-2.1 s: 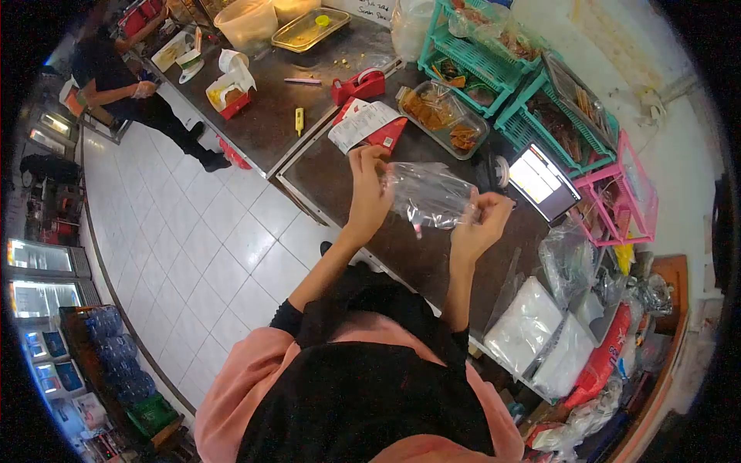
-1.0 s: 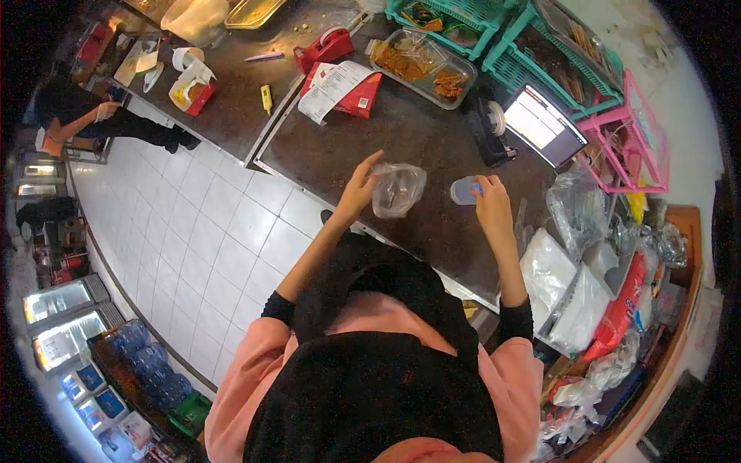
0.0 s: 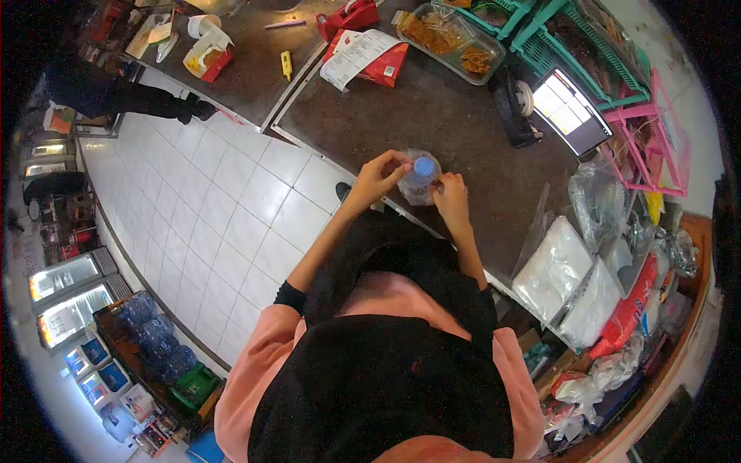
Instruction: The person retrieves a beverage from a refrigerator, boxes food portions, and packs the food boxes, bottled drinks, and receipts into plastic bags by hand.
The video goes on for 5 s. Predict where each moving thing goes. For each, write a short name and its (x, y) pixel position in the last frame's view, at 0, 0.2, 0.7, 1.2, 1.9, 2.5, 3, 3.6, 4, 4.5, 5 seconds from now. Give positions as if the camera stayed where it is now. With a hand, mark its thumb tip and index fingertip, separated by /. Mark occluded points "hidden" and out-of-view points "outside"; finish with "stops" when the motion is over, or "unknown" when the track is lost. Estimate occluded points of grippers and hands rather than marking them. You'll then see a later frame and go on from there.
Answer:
small clear plastic bag: (418, 185) (418, 185) (421, 183) (428, 179) (417, 168) (414, 168) (405, 171) (412, 164) (446, 173) (513, 189) (509, 180)
water bottle with blue cap: (420, 178) (420, 178) (420, 178) (429, 185) (419, 171) (416, 167) (404, 174) (414, 166) (444, 172) (512, 189) (509, 181)
left hand: (409, 168)/(408, 164) (404, 169)/(406, 166) (392, 162)/(396, 163) (433, 187)/(440, 156) (418, 146)/(429, 154) (401, 138)/(404, 144) (396, 163)/(405, 152) (384, 168)/(392, 158) (404, 175)/(409, 151) (347, 197)/(348, 194) (285, 165)/(285, 164)
right hand: (433, 189)/(436, 181) (434, 189)/(437, 183) (459, 181)/(459, 173) (466, 171)/(460, 164) (440, 148)/(441, 142) (412, 163)/(423, 144) (410, 157)/(409, 143) (434, 147)/(434, 145) (479, 171)/(484, 160) (522, 183)/(527, 169) (426, 61)/(438, 36)

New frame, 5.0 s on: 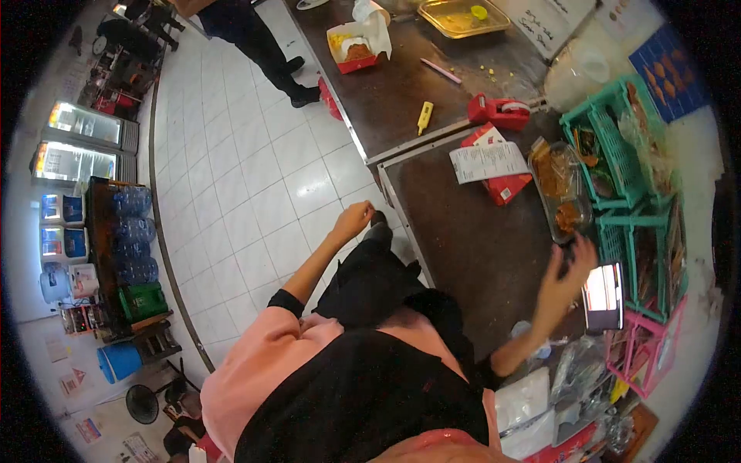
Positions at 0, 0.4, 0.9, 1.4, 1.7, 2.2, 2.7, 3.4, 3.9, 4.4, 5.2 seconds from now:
red and white Paman meal box: (358, 46) (358, 46) (352, 45) (361, 40) (361, 48) (364, 50) (366, 52) (375, 62) stops
yellow highlighter: (425, 116) (425, 116) (425, 116) (425, 116) (425, 116) (432, 97) (448, 94) stops
red tape dispenser: (499, 111) (499, 111) (499, 111) (499, 111) (499, 111) (499, 111) (498, 106) (488, 87) stops
left hand: (372, 211)/(372, 209) (338, 148)/(338, 149) (354, 60)/(342, 59) (376, 44)/(380, 42) (389, 47)/(393, 45) (391, 45)/(393, 44) (391, 46)/(391, 45) (402, 58)/(405, 57) (399, 58)/(405, 58) (395, 60)/(404, 63) (396, 59)/(413, 61)
right hand: (556, 252)/(577, 240) (381, 100)/(384, 91) (369, 68)/(378, 54) (384, 52)/(392, 50) (387, 54)/(391, 51) (426, 102)/(444, 93) (476, 104)/(487, 103) (480, 90)/(479, 95) (416, 64)/(410, 69) (401, 70)/(397, 79) (405, 86)/(395, 99)

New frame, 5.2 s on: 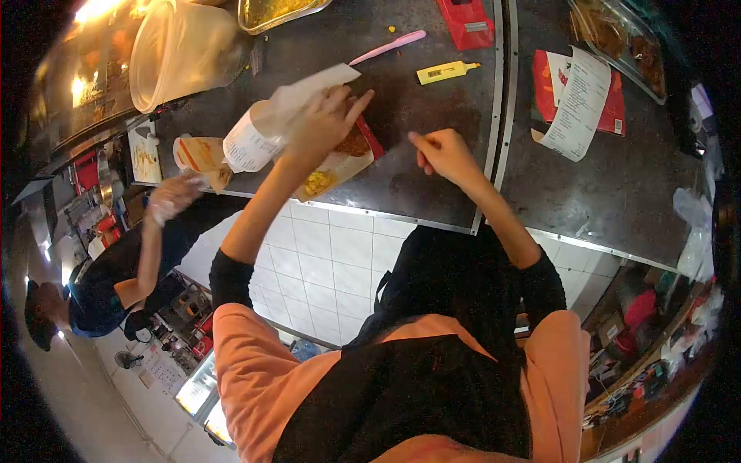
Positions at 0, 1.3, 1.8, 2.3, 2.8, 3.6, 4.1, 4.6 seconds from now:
red and white Paman meal box: (333, 150) (317, 151) stops
long white order receipt: (252, 139) (438, 137) (441, 136) (411, 122) stops
small brown sauce packet: hidden hidden hidden hidden hidden hidden (332, 147) (267, 178)
left hand: (346, 121)/(364, 97) (441, 177)/(410, 135) (441, 179)/(409, 134) (431, 163)/(416, 133) (409, 286)/(402, 281) (457, 256)/(454, 249) (405, 260)/(407, 257) (246, 228)/(241, 218)
right hand: (408, 138)/(421, 165) (456, 162)/(469, 146) (443, 163)/(451, 160) unknown

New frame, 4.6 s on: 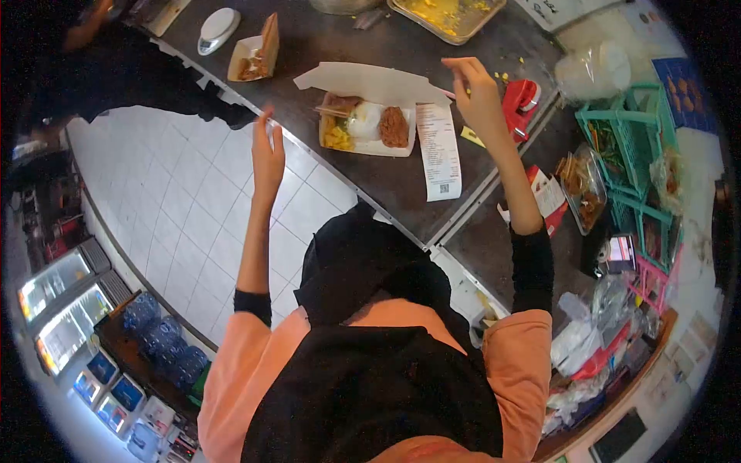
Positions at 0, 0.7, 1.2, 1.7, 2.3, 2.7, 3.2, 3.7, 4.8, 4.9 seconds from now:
red and white Paman meal box: (367, 118) (363, 127) (364, 127) (365, 126) (368, 140) (382, 149) (389, 155) (398, 165) (401, 161) (400, 159)
left hand: (279, 127)/(277, 116) (334, 120)/(326, 108) (322, 111)/(319, 131) (317, 112)/(318, 132) (329, 140)/(327, 129) (364, 171)/(382, 149) (366, 174)/(393, 161) (379, 196)/(402, 174) (388, 192)/(400, 168) (388, 192)/(397, 167)
right hand: (448, 76)/(442, 67) (401, 123)/(411, 112) (407, 109)/(408, 124) (411, 105)/(410, 121) (406, 133)/(415, 122) (404, 156)/(410, 128) (409, 168)/(398, 151) (420, 172)/(431, 149) (511, 152)/(514, 155) (499, 153)/(500, 155)

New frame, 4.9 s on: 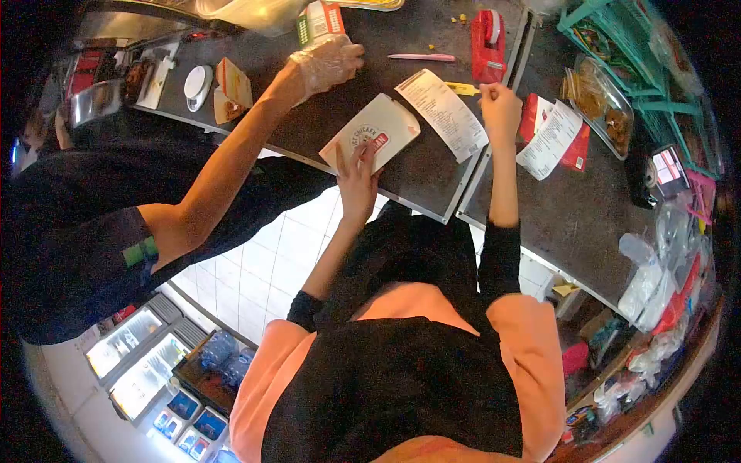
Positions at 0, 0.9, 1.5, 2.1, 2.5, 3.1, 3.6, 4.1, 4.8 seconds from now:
red and white Paman meal box: (370, 135) (398, 145) (394, 138) (394, 138) (394, 138) (390, 142) (383, 134) (432, 139) (438, 153)
long white order receipt: (443, 113) (443, 113) (443, 113) (443, 113) (443, 113) (443, 113) (423, 126) (446, 178) (464, 190)
left hand: (377, 172)/(373, 144) (402, 149)/(394, 127) (494, 76)/(494, 79) (403, 71)/(398, 69) (388, 91)/(379, 94) (369, 110)/(373, 109) (395, 147)/(360, 108) (421, 155)/(430, 112) (569, 255)/(568, 238)
right hand: (478, 92)/(482, 94) (504, 60)/(511, 61) (492, 116)/(494, 121) (434, 108)/(425, 109) (432, 94)/(436, 96) (415, 126)/(427, 140) (436, 166)/(438, 155) (450, 208)/(448, 200) (638, 278)/(639, 282)

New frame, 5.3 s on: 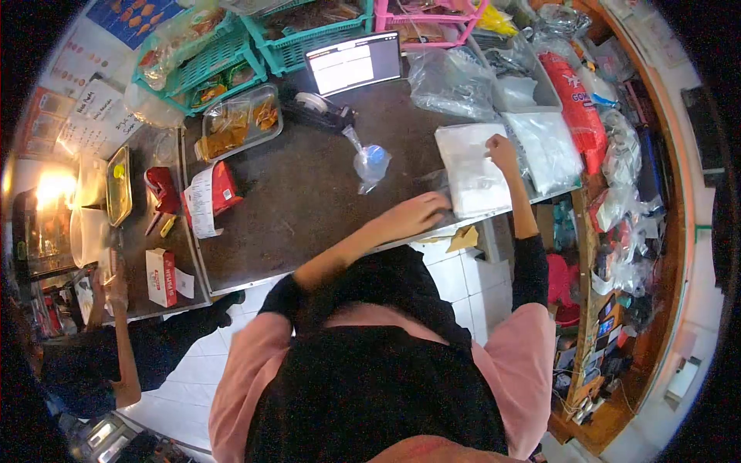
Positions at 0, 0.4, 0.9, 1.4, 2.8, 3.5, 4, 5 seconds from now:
large translucent plastic carrier bag: (475, 168) (548, 149) (556, 146) (516, 119) (443, 179) (425, 182) (401, 199) (248, 246)
left hand: (438, 219)/(444, 207) (459, 133)/(463, 125) outside (477, 129)/(478, 116) (454, 184)/(453, 182) (448, 204)/(442, 197) (360, 248)/(349, 235) (223, 297)/(218, 293)
right hand: (489, 142)/(488, 144) (605, 142)/(597, 131) (594, 135)/(584, 123) (560, 134)/(555, 121) (456, 197)/(466, 194) (459, 200)/(459, 194) (492, 151)/(506, 154) (266, 188)/(282, 188)

